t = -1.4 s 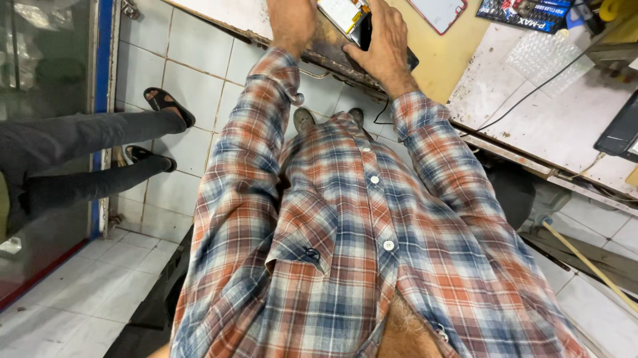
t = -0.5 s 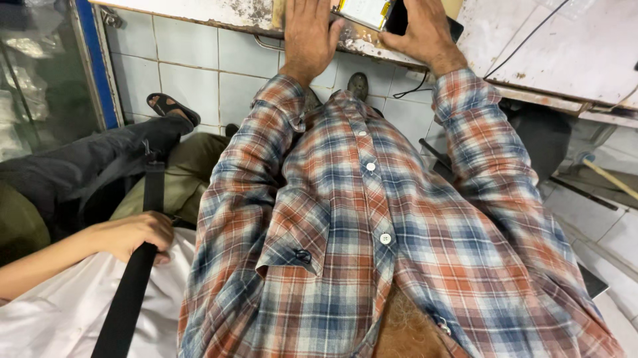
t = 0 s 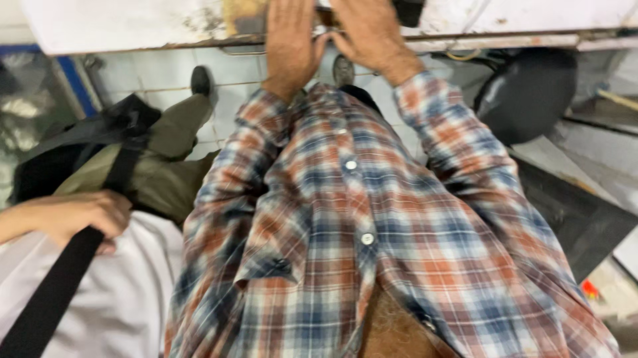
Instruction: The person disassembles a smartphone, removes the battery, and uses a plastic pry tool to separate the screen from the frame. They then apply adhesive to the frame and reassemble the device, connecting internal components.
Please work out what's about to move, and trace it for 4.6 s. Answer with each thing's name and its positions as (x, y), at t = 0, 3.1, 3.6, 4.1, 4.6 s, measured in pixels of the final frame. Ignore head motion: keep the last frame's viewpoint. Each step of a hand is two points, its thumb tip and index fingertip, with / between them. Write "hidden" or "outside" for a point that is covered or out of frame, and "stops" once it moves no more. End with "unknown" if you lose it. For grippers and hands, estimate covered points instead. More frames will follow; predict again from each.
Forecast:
black phone screen with orange flex cable: (407, 12) (407, 12) (407, 12) (400, 48) (381, 40)
left hand: (327, 37)/outside (305, 76)/(315, 39) (305, 64)/(301, 25) (317, 55)/(288, 9) (316, 57)/(287, 8)

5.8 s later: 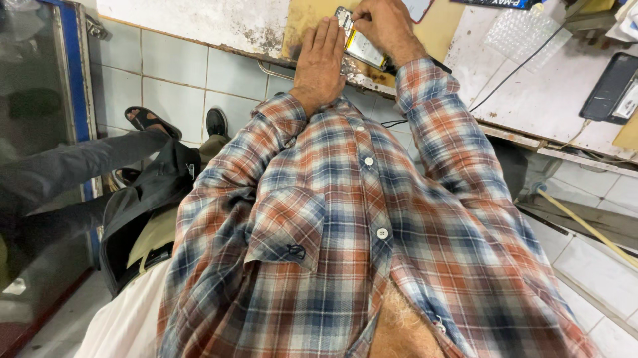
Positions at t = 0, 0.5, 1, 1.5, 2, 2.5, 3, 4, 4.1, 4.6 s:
opened smartphone with exposed battery: (361, 45) (361, 45) (361, 45) (361, 45) (361, 45) (361, 45) (361, 45) (362, 30) (359, 30) (366, 22)
black phone screen with orange flex cable: (439, 68) (439, 68) (439, 68) (439, 68) (420, 51) (452, 44) (491, 69) (491, 75) stops
black charging cable: (393, 123) (393, 123) (393, 123) (393, 123) (393, 123) (393, 123) (393, 123) (407, 111) stops
left hand: (344, 76)/(338, 27) (341, 75)/(335, 26) (338, 67)/(336, 19) (341, 65)/(338, 12) (340, 68)/(337, 12) (341, 67)/(337, 14) (344, 71)/(339, 20) (349, 53)/(342, 37) (351, 61)/(346, 50) (360, 114)/(356, 103)
right hand: (357, 25)/(357, 17) (353, 28)/(355, 21) (352, 25)/(352, 23) (360, 20)/outside (396, 74)/(415, 23) (426, 63)/(460, 16) (464, 81)/(504, 44) (396, 64)/(404, 50) (395, 61)/(402, 48) (399, 52)/(404, 41)

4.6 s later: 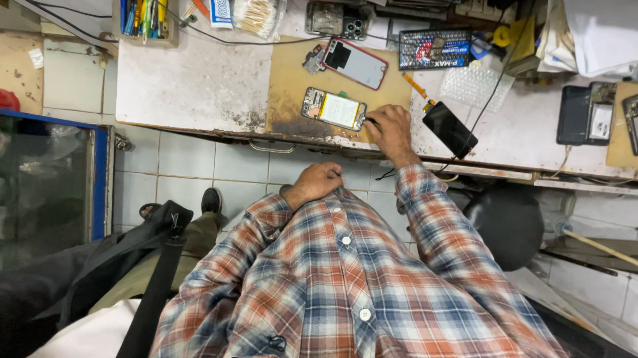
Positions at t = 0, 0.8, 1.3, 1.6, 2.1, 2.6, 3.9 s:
opened smartphone with exposed battery: (334, 109) (334, 109) (321, 108) (293, 114) (239, 136) (250, 125) (333, 122)
motherboard cover plate with blue sticker: (313, 60) (313, 60) (313, 60) (313, 60) (306, 61) (318, 41) (349, 81)
black charging cable: (386, 173) (381, 171) (363, 178) (363, 178) (363, 178) (363, 178) hidden
left hand: (343, 181)/(339, 172) (325, 160)/(326, 155) (314, 126)/(318, 126) (287, 112)/(285, 107) (226, 138)/(221, 126) (240, 124)/(239, 113) (336, 115)/(335, 103)
right hand: (366, 125)/(369, 116) (361, 127)/(369, 104) (335, 132)/(339, 93) (315, 130)/(321, 100) (302, 71)/(310, 61) (324, 35)/(327, 36) (366, 83)/(369, 71)

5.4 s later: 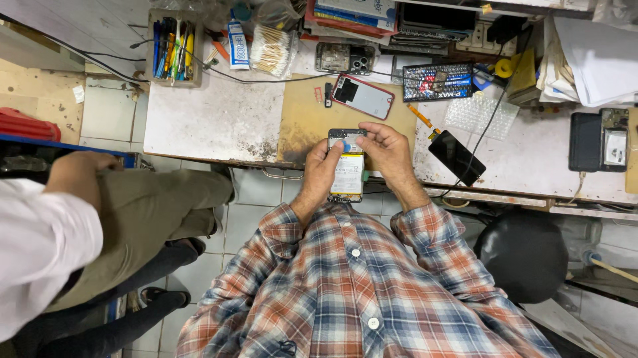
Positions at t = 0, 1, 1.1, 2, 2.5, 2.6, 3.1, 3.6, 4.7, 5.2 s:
opened smartphone with exposed battery: (346, 166) (345, 170) (344, 169) (348, 176) (345, 176) (343, 177) (343, 178) (340, 179) (290, 156) (283, 161)
motherboard cover plate with blue sticker: (347, 139) (346, 144) (346, 142) (349, 151) (346, 153) (341, 153) (339, 154) (338, 154) (273, 136) (265, 142)
left hand: (339, 144)/(347, 144) (340, 145)/(348, 145) (339, 145)/(347, 145) (339, 151)/(347, 150) (330, 149)/(343, 153) (328, 149)/(341, 153) (327, 149)/(340, 153) (332, 154)/(340, 152) (265, 140)/(272, 136) (257, 147)/(262, 143)
right hand: (358, 141)/(359, 125) (360, 145)/(357, 130) (360, 143)/(358, 128) (359, 145)/(356, 141) (355, 148)/(352, 143) (353, 147)/(350, 143) (349, 147)/(346, 142) (346, 147)/(344, 143) (371, 110)/(372, 104) (331, 101)/(338, 97)

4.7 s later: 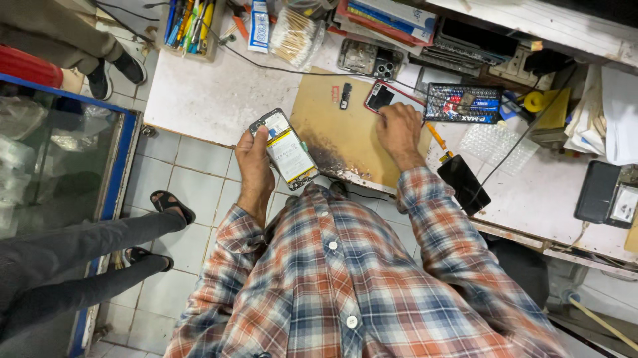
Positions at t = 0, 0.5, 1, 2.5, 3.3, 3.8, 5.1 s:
opened smartphone with exposed battery: (285, 149) (276, 153) (285, 156) (295, 146) (309, 143) stops
motherboard cover plate with blue sticker: (270, 126) (261, 131) (271, 134) (283, 120) (300, 117) stops
small black speaker module: (345, 95) (342, 76) (351, 65) (319, 146) (179, 205) (178, 202) (243, 180)
left hand: (262, 129)/(270, 125) (252, 134)/(258, 130) (262, 135)/(270, 135) (274, 121)/(282, 120) (292, 116)/(302, 116) (290, 118)/(300, 118) (287, 120)/(295, 118)
right hand: (376, 118)/(378, 112) (338, 100)/(346, 97) (356, 99)/(357, 94) (381, 146)/(379, 139) (328, 188)/(321, 175) (323, 189)/(315, 176) (318, 176)/(332, 149)

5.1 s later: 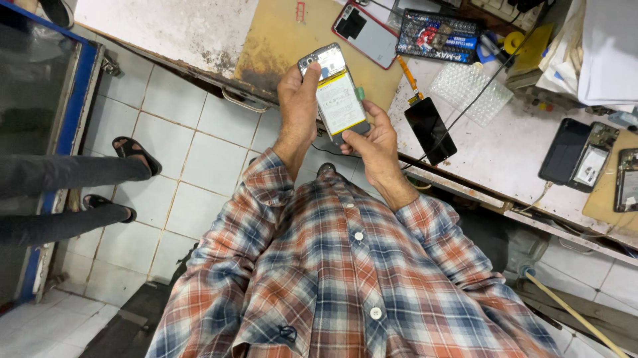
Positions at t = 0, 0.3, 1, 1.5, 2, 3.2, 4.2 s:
opened smartphone with exposed battery: (335, 93) (324, 113) (311, 104) (271, 105) (284, 102) (305, 110) (333, 107)
red-edged phone back cover with portrait print: (366, 35) (366, 35) (366, 35) (405, 54) (409, 57) (405, 91) (420, 84)
motherboard cover plate with blue sticker: (323, 64) (309, 83) (299, 72) (254, 73) (274, 70) (301, 76) (332, 76)
small black speaker module: (351, 131) (338, 150) (323, 142) (289, 142) (298, 140) (311, 149) (335, 146)
left hand: (313, 67)/(321, 66) (302, 85)/(310, 82) (291, 82)/(299, 75) (251, 84)/(260, 78) (269, 77)/(279, 76) (296, 85)/(304, 84) (325, 78)/(337, 82)
right hand: (344, 135)/(357, 106) (338, 138)/(343, 117) (327, 127)/(324, 115) (407, 78)/(430, 42) (408, 77)/(427, 46) (395, 123)/(413, 99) (405, 108)/(430, 90)

